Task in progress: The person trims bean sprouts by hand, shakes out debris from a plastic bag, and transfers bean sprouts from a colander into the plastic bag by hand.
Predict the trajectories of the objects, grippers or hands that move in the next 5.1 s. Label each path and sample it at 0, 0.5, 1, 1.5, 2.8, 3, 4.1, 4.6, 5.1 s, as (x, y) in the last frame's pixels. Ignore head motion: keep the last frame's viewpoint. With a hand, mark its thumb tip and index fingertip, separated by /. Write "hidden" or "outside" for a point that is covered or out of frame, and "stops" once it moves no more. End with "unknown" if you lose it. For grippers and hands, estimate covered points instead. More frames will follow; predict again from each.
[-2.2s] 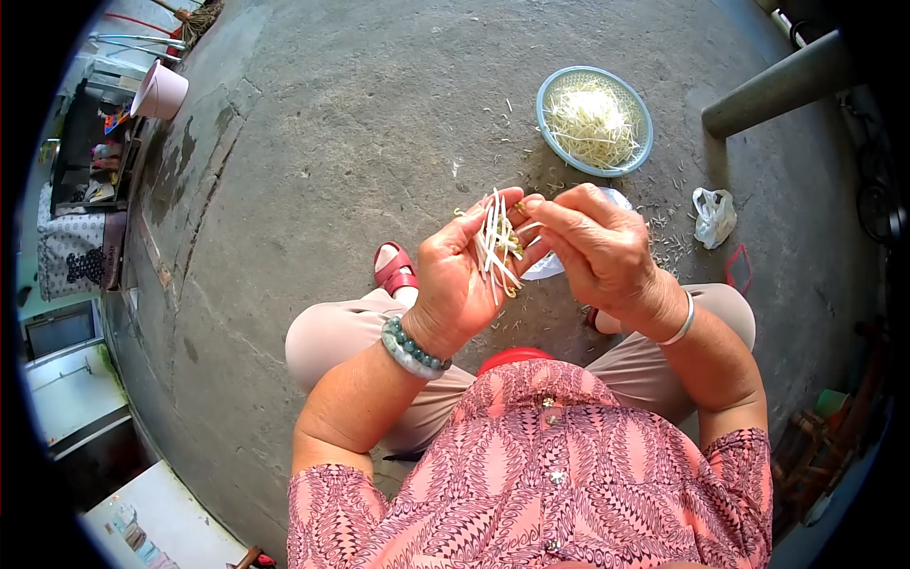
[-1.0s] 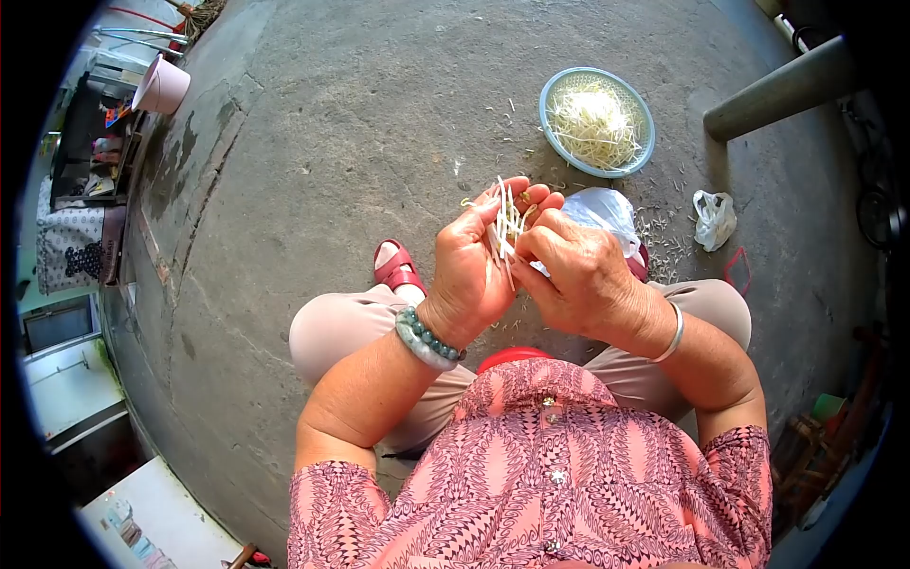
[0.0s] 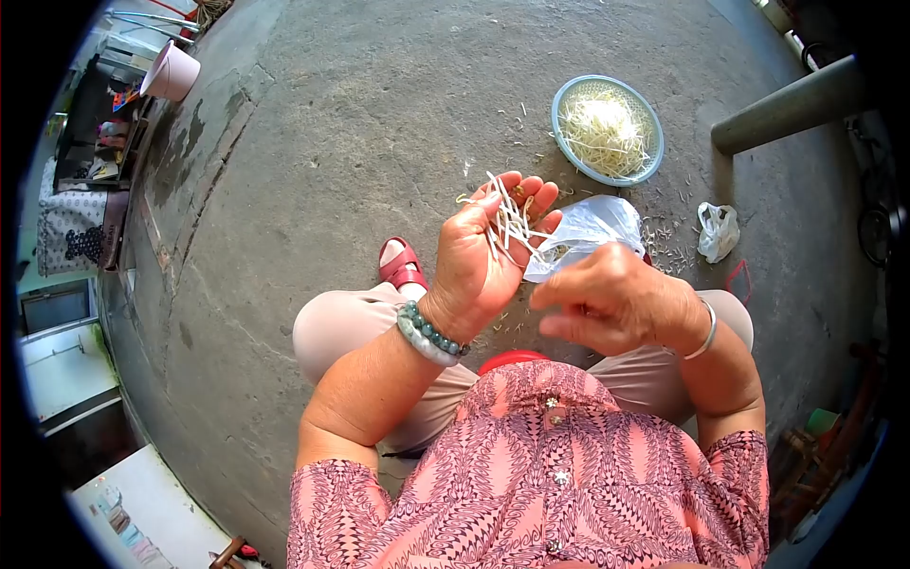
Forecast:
handful of white bean sprouts: (512, 222) (507, 211) (521, 215) (520, 217) (534, 228) (535, 228) (545, 241) (541, 254) (536, 231)
left hand: (492, 192)/(516, 175) (484, 185)/(513, 168) (508, 188)/(527, 175) (501, 188)/(525, 176) (524, 199)/(553, 184) (521, 199)/(552, 184) (529, 206)/(572, 191) (536, 210)/(584, 202) (516, 196)/(547, 181)
right hand: (558, 326)/(572, 314) (543, 295)/(554, 285) (540, 257)/(550, 254) (556, 324)/(568, 309) (555, 235)/(563, 230) (558, 230)/(567, 230) (561, 244)/(551, 223) (562, 254)/(560, 240) (581, 225)/(584, 217)

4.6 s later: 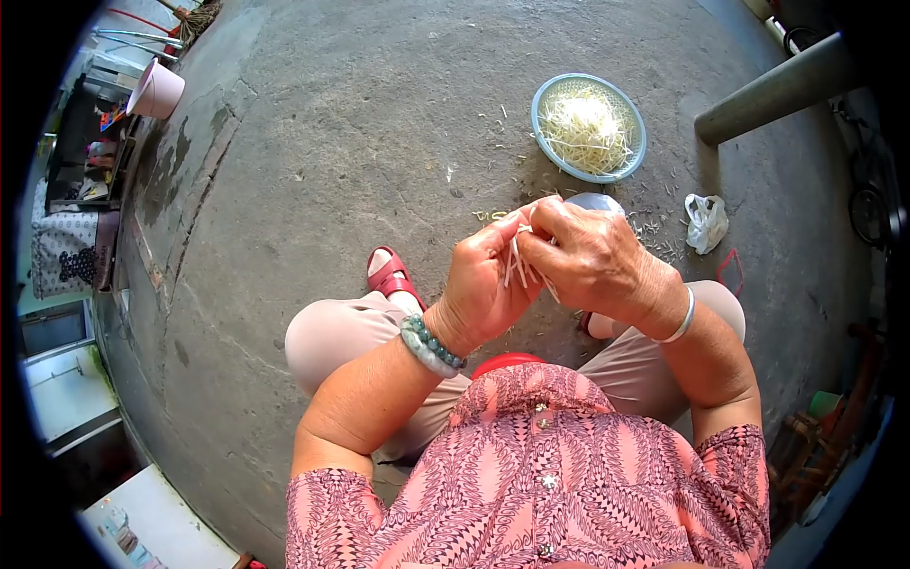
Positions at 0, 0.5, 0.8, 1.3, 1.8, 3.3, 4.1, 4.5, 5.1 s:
handful of white bean sprouts: (519, 256) (512, 233) (516, 244) (516, 252) (509, 251) (572, 149) hidden hidden hidden
translucent white plastic bag: (594, 205) (594, 205) (594, 205) (594, 205) (594, 205) (594, 217) (578, 220) (575, 226) (606, 191)
left hand: (511, 212)/(560, 201) (490, 199)/(521, 183) (502, 210)/(530, 195) (534, 227)/(543, 214) (516, 217)/(525, 203) (556, 124)/(586, 126) (543, 127)/(563, 135) (500, 186)/(475, 185) (587, 246)/(584, 230)
right hand: (539, 255)/(537, 241) (556, 225)/(558, 217) (560, 218)/(555, 215) (565, 217)/(562, 214) (562, 235)/(577, 227) (644, 225)/(643, 219) (622, 231)/(621, 219) (615, 240)/(615, 218) (631, 195)/(615, 178)

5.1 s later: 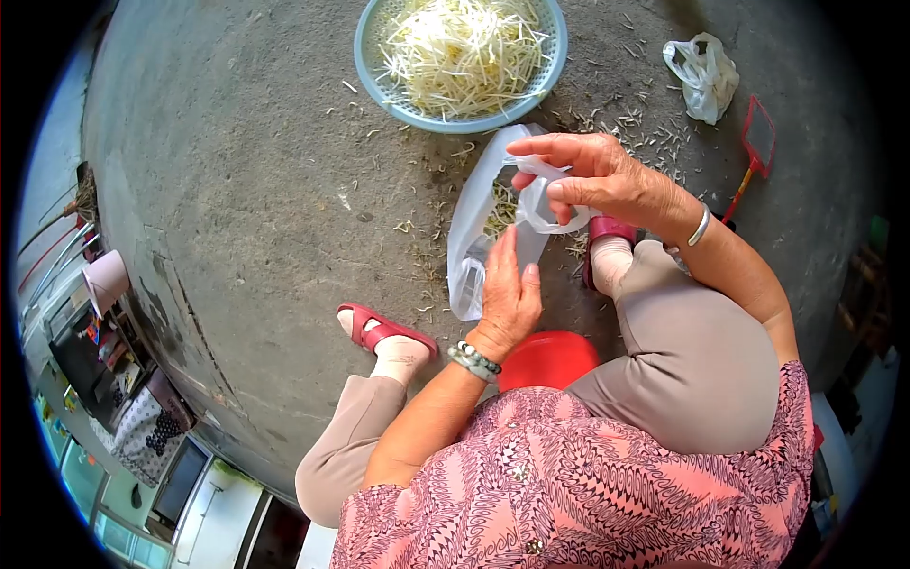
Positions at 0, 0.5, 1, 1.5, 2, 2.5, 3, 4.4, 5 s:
translucent white plastic bag: (498, 216) (537, 207) (566, 219) (544, 204) (550, 204) (554, 201) hidden (534, 195) (537, 194)
left hand: (528, 258)/(515, 230) (473, 230)/(469, 221) (524, 215)/(517, 212) (497, 213)/(495, 206) (499, 218)/(494, 200) (523, 214)/(516, 199) (506, 205)/(496, 198) (498, 227)/(496, 238) (491, 226)/(495, 231)
right hand: (551, 192)/(513, 153) (568, 208)/(528, 178) (564, 208)/(525, 179) (577, 181)/(548, 164) (570, 180)/(541, 165) (568, 184)/(540, 170) unknown

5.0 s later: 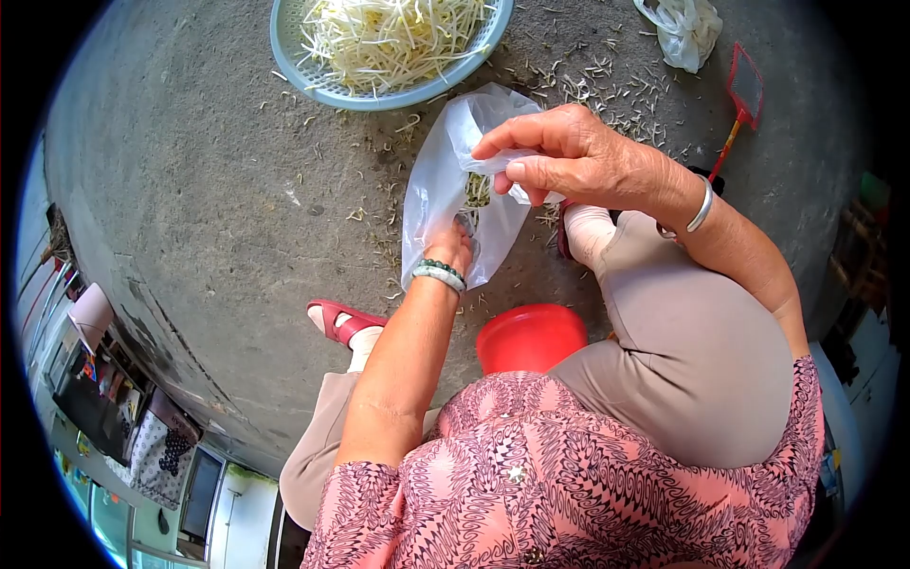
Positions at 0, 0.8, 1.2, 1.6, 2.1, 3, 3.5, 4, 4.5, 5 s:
left hand: (449, 203)/(454, 208) (470, 197)/(470, 203) (450, 194)/(452, 191) (469, 181)/(467, 182) (472, 184)/(474, 194) (464, 191)/(471, 204) (504, 192)/(482, 174) (480, 204)/(486, 212) (441, 164)/(450, 177) (479, 132)/(467, 130)
right hand: (515, 175)/(481, 163) (534, 177)/(499, 160) (539, 175)/(498, 158) (531, 179)/(492, 164) (537, 173)/(498, 160) (537, 165)/(500, 153) (545, 171)/(511, 155) (549, 163)/(517, 147) (527, 144)/(491, 123) (529, 91)/(465, 68)

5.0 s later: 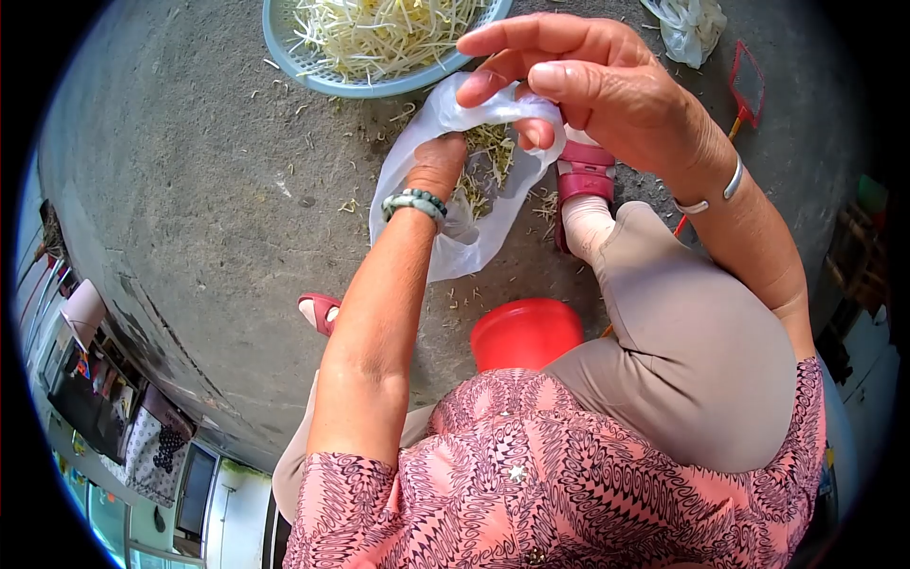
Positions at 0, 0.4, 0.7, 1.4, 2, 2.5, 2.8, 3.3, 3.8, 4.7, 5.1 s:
small bunch of untrimmed bean sprouts: hidden hidden hidden hidden hidden (462, 187) hidden hidden hidden (453, 165) (444, 169)
left hand: (477, 121)/(464, 119) (471, 136)/(465, 142) (460, 124)/(467, 132) (501, 114)/(491, 113) (427, 176)/(431, 176) (479, 193)/(473, 185) (451, 183)/(450, 189) (507, 142)/(495, 142) (513, 132)/(499, 141) (480, 168)/(471, 168) (424, 147)/(418, 158)
right hand: (540, 73)/(468, 49) (572, 60)/(504, 48) (569, 64)/(508, 53) (575, 56)/(513, 49) (539, 107)/(494, 105) (528, 123)/(484, 116) (552, 107)/(499, 96) (563, 101)/(504, 89) (562, 101)/(504, 90) (555, 94)/(494, 86) (538, 88)/(478, 82)

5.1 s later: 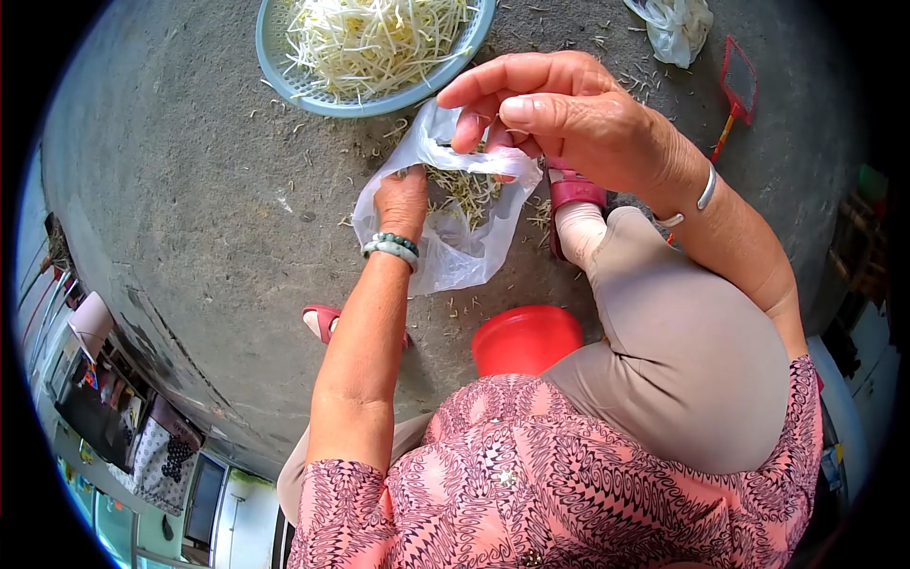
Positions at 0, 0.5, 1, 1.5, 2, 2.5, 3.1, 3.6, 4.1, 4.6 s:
translucent white plastic bag: (446, 199) (449, 190) (447, 191) (444, 191) (446, 190) (436, 186) (437, 182) stops
small bunch of untrimmed bean sprouts: (436, 182) (427, 187) (417, 192) (419, 175) (429, 174) (461, 209) (459, 201) (465, 199) (483, 194) hidden
left hand: (417, 161)/(412, 172) (440, 156)/(440, 170) (423, 181)/(430, 182) (432, 173)/(434, 176) (448, 165)/(439, 164) (463, 200)/(465, 208) (471, 198)/(469, 187) (480, 201)/(480, 196) (502, 201)/(490, 186) (498, 191)/(495, 189)
right hand: (503, 108)/(450, 104) (509, 110)/(459, 110) (511, 112)/(461, 111) (511, 116)/(459, 113) (518, 118)/(466, 112) (548, 149)/(493, 150) (548, 141)/(493, 139) (544, 144)/(491, 140) (539, 148)/(490, 144) (538, 149)/(489, 145)

